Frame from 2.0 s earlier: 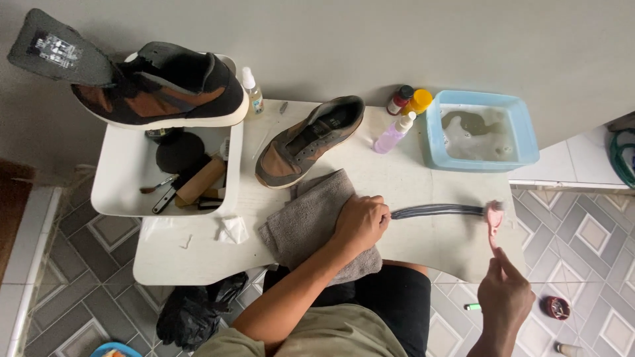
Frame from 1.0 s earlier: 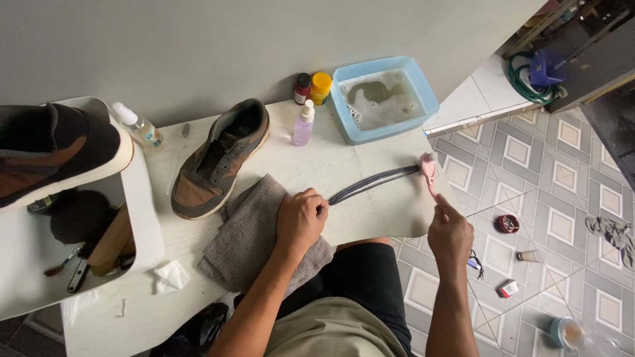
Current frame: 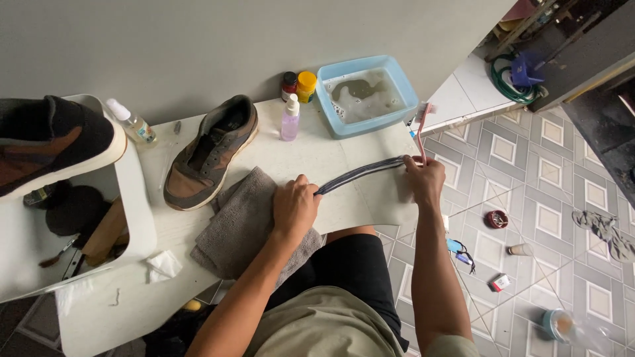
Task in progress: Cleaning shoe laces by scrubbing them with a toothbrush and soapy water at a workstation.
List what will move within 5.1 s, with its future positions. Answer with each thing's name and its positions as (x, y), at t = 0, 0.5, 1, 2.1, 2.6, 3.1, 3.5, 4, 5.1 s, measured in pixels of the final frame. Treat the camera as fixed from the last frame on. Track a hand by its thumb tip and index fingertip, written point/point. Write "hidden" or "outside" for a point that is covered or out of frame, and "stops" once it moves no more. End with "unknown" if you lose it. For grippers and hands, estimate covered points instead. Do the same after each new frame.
bundle of dark grey shoelaces: (359, 172) (361, 172) (359, 175) (370, 166) stops
left hand: (318, 197)/(315, 193) (314, 191)/(313, 193) (312, 189)/(313, 194) (339, 202)/(338, 182) (338, 204)/(336, 184) (336, 204)/(335, 185) stops
right hand: (406, 159)/(413, 160) (402, 160)/(407, 160) (403, 161)/(407, 160) (405, 158)/(413, 158) (407, 159)/(409, 152) (419, 161)/(419, 158) (402, 167)/(411, 156) (402, 165)/(412, 160) (404, 162)/(416, 162)

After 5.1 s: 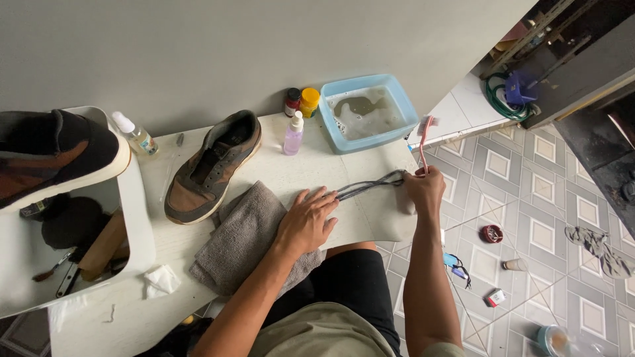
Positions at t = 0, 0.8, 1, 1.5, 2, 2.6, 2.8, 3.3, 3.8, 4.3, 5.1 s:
pink toothbrush: (423, 145) (405, 165) (393, 195) (354, 208) (425, 179) (364, 204) (361, 203) (370, 200) (367, 200) (371, 194) (345, 210)
left hand: (334, 220)/(337, 201) (333, 217)/(337, 202) (318, 209)/(318, 200) (312, 210)/(310, 207) (309, 210)/(310, 212) stops
right hand: (404, 176)/(416, 177) (418, 192)/(413, 190) (410, 222)/(407, 213) (376, 235)/(369, 223) (432, 209)/(433, 198) (384, 228)/(379, 217) (380, 225)/(373, 216) (382, 220)/(379, 213) (380, 221)/(378, 212) (389, 217)/(383, 207) (367, 233)/(362, 223)

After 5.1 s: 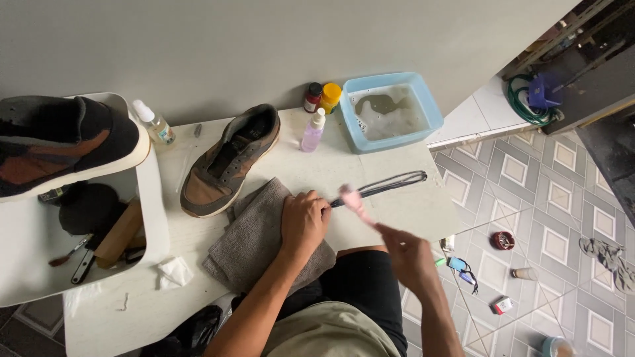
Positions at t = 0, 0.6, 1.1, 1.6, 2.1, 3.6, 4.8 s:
pink toothbrush: (361, 211) (359, 212) (358, 217) (372, 210) (371, 211) (364, 212) (446, 183)
right hand: (383, 237)/(378, 226) (384, 237)/(378, 228) (382, 246)/(373, 233) (391, 233)/(387, 223) (394, 236)/(388, 225) (396, 237)/(384, 230) (456, 207)/(455, 204)

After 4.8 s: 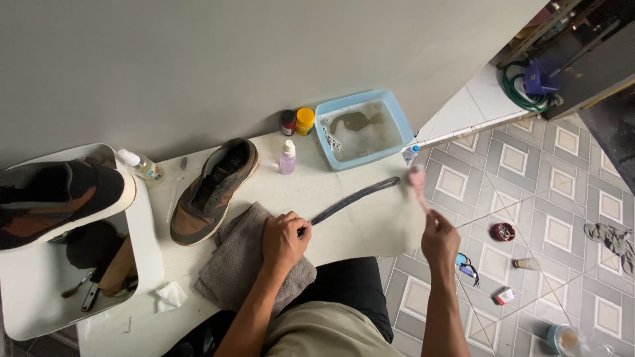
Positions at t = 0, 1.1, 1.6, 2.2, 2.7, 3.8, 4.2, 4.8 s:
pink toothbrush: (420, 193) (390, 198) (415, 198) (341, 223) (337, 229) (425, 178) (425, 154) (409, 152)
right hand: (429, 216)/(429, 212) (405, 228)/(404, 220) (427, 228)/(427, 219) (362, 243)/(361, 235) (362, 251)/(355, 244) (414, 202)/(420, 202) (405, 181)/(415, 180) (397, 184)/(399, 180)

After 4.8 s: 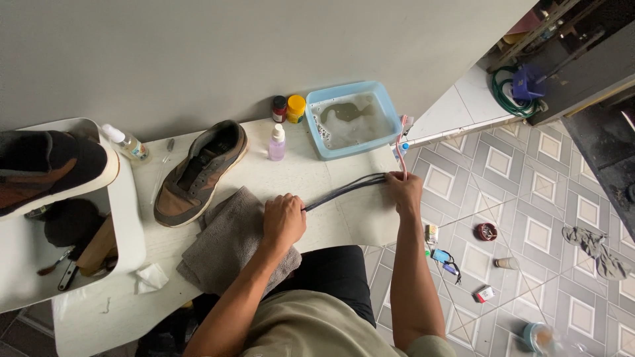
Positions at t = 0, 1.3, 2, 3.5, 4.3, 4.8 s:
pink toothbrush: (399, 147) (419, 140) (415, 137) (339, 219) (387, 191) (366, 197)
left hand: (302, 213)/(300, 211) (300, 203)/(300, 200) (292, 194)/(290, 195) (304, 209)/(305, 213) (306, 212)/(307, 210) (304, 209)/(305, 216)
right hand: (386, 178)/(388, 174) (398, 166)/(400, 165) (398, 166)/(400, 164) (363, 244)/(359, 232) (406, 220)/(399, 209) (387, 226)/(384, 214)

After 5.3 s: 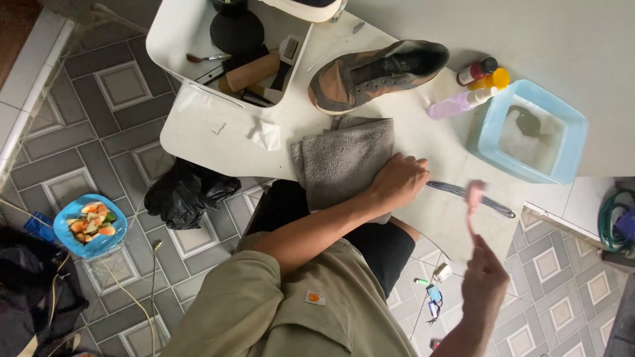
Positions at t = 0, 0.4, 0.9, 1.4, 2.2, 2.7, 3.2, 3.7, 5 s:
pink toothbrush: (470, 212) (508, 228) (516, 234) (528, 245) (456, 210) (444, 200) (461, 206) (527, 264) (518, 267)
bundle of dark grey shoelaces: (468, 193) (469, 195) (472, 194) (477, 197) (482, 195) (484, 194) (484, 194) (456, 191) (505, 214)
left hand: (416, 174)/(414, 185) (416, 176)/(413, 186) (420, 180)/(416, 184) (421, 184)/(421, 184) (426, 182)/(425, 184) (427, 182)/(421, 186) (428, 184)/(427, 183) (502, 231)/(509, 216) (448, 200)/(461, 204)
right hand: (478, 253)/(480, 238) (506, 259)/(508, 248) (513, 263)/(515, 254) (522, 270)/(526, 264) (458, 243)/(462, 235) (451, 236)/(450, 226) (464, 239)/(467, 230) (515, 295)/(514, 287) (507, 300)/(508, 290)

